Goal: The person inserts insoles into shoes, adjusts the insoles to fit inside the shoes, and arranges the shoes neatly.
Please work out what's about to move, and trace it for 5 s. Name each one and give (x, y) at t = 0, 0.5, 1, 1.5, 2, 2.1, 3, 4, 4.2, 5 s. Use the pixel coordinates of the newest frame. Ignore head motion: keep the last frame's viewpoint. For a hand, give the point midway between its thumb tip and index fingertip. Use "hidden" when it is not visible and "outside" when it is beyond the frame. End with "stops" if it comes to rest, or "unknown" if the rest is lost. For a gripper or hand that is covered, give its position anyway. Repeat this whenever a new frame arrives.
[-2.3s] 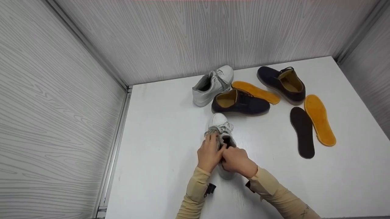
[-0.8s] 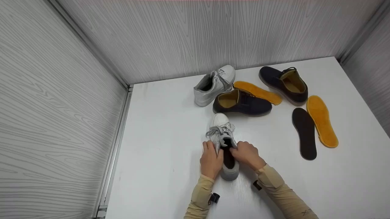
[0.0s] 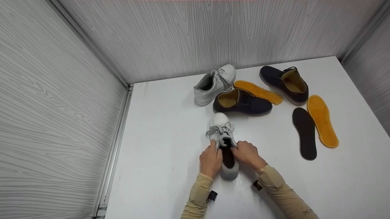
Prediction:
white lace-up sneaker: (225, 145) (222, 145) (206, 141) (191, 134) (185, 131) (183, 130) (172, 120) (175, 118) stops
left hand: (215, 144) (211, 144) (196, 141) (179, 135) (171, 131) (170, 130) (158, 117) (165, 113) stops
right hand: (233, 147) (229, 147) (215, 145) (204, 142) (192, 136) (190, 135) (178, 133) (181, 132) stops

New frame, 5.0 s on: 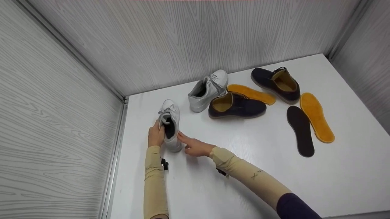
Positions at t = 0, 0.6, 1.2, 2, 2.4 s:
left hand: (161, 121) (160, 121) (156, 117) (186, 98) (190, 95)
right hand: (179, 138) (178, 138) (179, 131) (197, 109) (204, 107)

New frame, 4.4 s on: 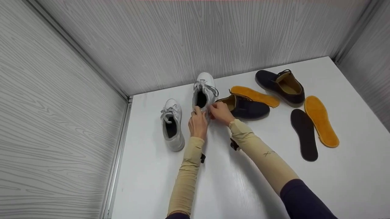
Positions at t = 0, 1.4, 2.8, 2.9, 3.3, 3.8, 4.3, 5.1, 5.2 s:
white lace-up sneaker: (204, 96) (213, 110) (226, 145) (227, 147) (229, 150) stops
left hand: (199, 107) (205, 119) (215, 155) (217, 157) (220, 160) (221, 159) (223, 158) (224, 148) (224, 145)
right hand: (206, 106) (223, 112) (237, 151) (238, 153) (240, 156) (241, 156) (242, 156) (235, 145) (234, 144)

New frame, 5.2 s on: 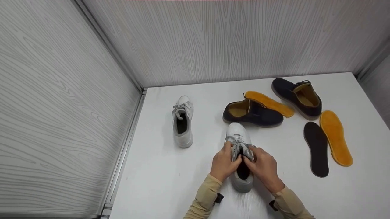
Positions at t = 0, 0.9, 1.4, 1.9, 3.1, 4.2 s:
right hand: (244, 148) (243, 147) (244, 146) (245, 145) (244, 144) (308, 143)

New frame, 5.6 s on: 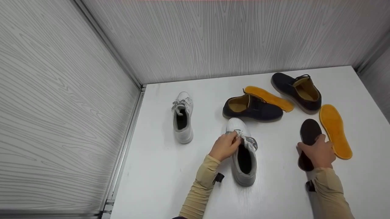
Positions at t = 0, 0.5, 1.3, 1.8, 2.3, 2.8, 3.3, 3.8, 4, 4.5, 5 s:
dark brown insole: (309, 141) (308, 141) (306, 141) (307, 140) (296, 133) (273, 133) (253, 141) (252, 143) (253, 145) (257, 156) (256, 175)
left hand: (235, 137) (235, 137) (235, 137) (235, 137) (234, 133) (242, 122) (247, 131) (243, 131) (238, 127) (239, 135) (241, 134)
right hand: (305, 139) (302, 138) (302, 138) (302, 137) (290, 131) (269, 132) (246, 136) (245, 135) (246, 133) (249, 143) (248, 163)

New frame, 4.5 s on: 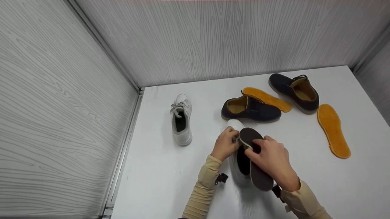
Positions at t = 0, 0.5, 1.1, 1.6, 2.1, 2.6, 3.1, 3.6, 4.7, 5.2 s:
white lace-up sneaker: (239, 155) (242, 148) stops
dark brown insole: (256, 157) (255, 176) (249, 175) (245, 171) (245, 165) (243, 156) (243, 157) (242, 151) stops
right hand: (248, 144) (247, 164) (243, 166) (240, 161) (241, 171) (239, 164) (239, 168) (237, 160) (241, 164) (242, 162)

